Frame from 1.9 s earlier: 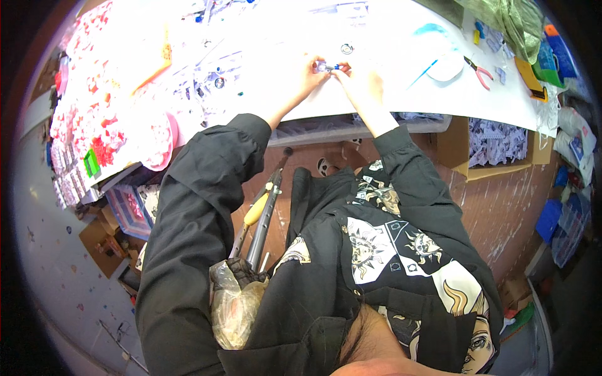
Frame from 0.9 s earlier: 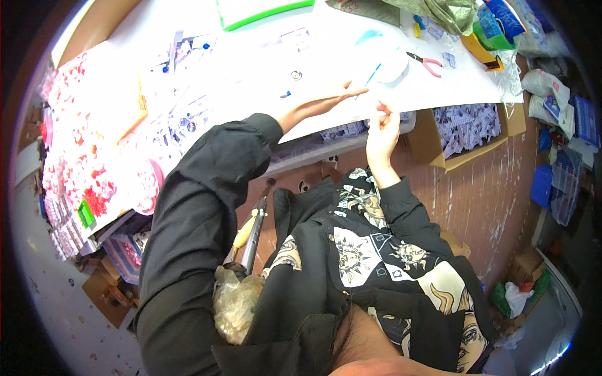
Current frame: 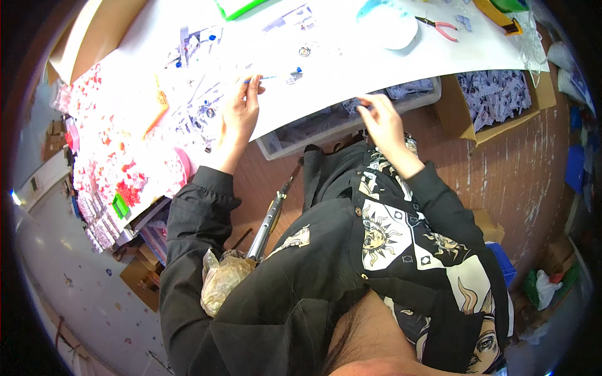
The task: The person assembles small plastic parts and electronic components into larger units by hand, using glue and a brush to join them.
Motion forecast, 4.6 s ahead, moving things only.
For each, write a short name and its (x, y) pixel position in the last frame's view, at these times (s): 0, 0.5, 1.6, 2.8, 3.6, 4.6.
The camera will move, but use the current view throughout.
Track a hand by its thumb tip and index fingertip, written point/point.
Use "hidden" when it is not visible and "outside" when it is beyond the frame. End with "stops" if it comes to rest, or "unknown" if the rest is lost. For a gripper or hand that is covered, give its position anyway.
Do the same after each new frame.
thin blue glue brush: (263, 78) (266, 81) (267, 79) (379, 39) stops
left hand: (258, 80)/(259, 79) (261, 85)/(263, 82) (267, 82)/(268, 79) (293, 47)/(287, 35) (225, 69)/(222, 54) (165, 102)/(156, 100)
right hand: (361, 110)/(361, 98) (304, 70)/(306, 64) (304, 69)/(305, 62) (321, 127)/(317, 119) (304, 84)/(298, 72) (184, 309)/(178, 280)

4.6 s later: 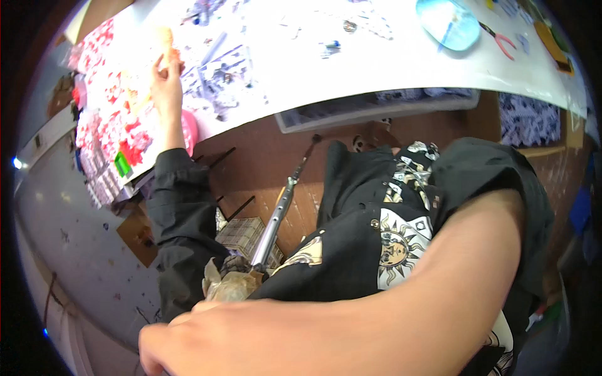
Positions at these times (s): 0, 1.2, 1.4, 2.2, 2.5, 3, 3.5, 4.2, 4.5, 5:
small lavender plastic cover: (293, 33) (293, 33) (293, 33) (293, 33) (293, 33) (293, 33) (294, 27) (323, 66) (326, 60) (325, 48)
left hand: (182, 56)/(173, 52) (195, 116)/(184, 107) (202, 115)/(194, 109) (217, 76)/(210, 77) (262, 11)/outside outside (306, 33)/(295, 16) (318, 86)/(319, 55) (329, 77)/(326, 51) (326, 63)/(321, 40)
right hand: (196, 367)/(179, 308) (322, 245)/(274, 178) (377, 167)/(369, 141) (367, 163)/(356, 140) (373, 162)/(364, 143) (415, 164)/(412, 141) (365, 85)/(356, 77) (335, 64)/(332, 52) (338, 57)/(335, 47) (357, 52)/(353, 39)

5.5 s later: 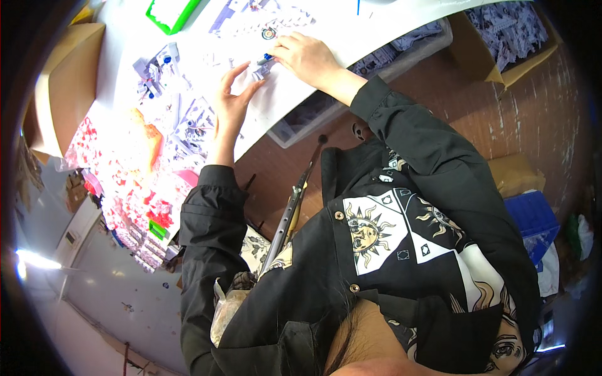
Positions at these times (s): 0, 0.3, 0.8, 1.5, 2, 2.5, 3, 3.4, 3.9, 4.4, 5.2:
small lavender plastic cover: (258, 71) (256, 72) (255, 72) (255, 71) (254, 70) (254, 71) (254, 71) (256, 71) (259, 69) (259, 72) (265, 54)
left hand: (261, 83)/(248, 65) (261, 84)/(248, 65) (262, 84)/(249, 65) (261, 81)/(247, 65) (258, 81)/(251, 61) (258, 82)/(250, 61) (257, 83)/(250, 63) (258, 81)/(251, 63) (260, 80)/(253, 61) (264, 77)/(256, 60) (246, 57)/(253, 52)
right hand: (278, 59)/(272, 50) (278, 59)/(274, 51) (277, 60)/(274, 52) (276, 59)/(275, 51) (277, 58)/(276, 50) (278, 58)/(274, 52) (282, 57)/(275, 54) (283, 60)/(279, 57) (284, 59)/(279, 56) (274, 68)/(263, 58) (256, 48)/(259, 50)

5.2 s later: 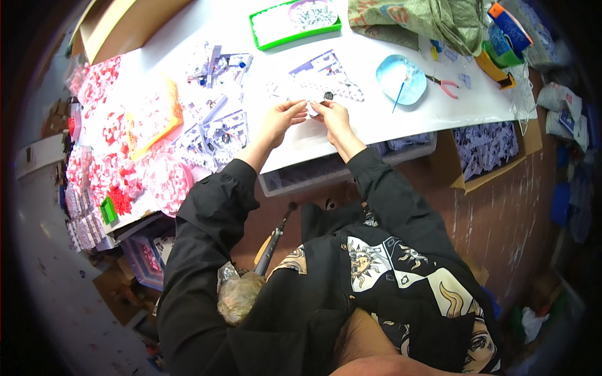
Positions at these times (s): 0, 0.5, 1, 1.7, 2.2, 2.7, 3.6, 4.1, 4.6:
lavender toy gun shell with wired speaker: (325, 75) (322, 74) (332, 78) (236, 133) (233, 124) (237, 124) stops
left hand: (303, 103)/(305, 102) (303, 64)/(301, 71) (311, 66)/(299, 65) (214, 171)/(208, 167) (248, 151)/(250, 150) (226, 151)/(225, 148) (214, 140)/(216, 129) (238, 133)/(243, 143) (251, 135)/(254, 140)
right hand: (311, 101)/(311, 103) (313, 76)/(315, 76) (325, 68)/(338, 70) (230, 124)/(238, 117) (229, 119)/(264, 101) (230, 114)/(255, 95) (247, 102)/(248, 98) (243, 112)/(246, 108) (247, 105)/(248, 116)

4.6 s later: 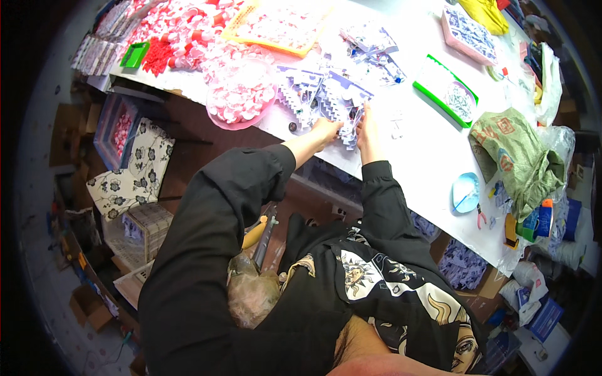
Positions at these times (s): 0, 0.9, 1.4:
lavender toy gun shell with wired speaker: (342, 103) (354, 114) (353, 119)
left hand: (344, 123)/(338, 128) (294, 102)/(291, 106) (302, 94)/(301, 88)
right hand: (366, 102)/(353, 107) (372, 119)/(361, 125) (372, 122)/(362, 130)

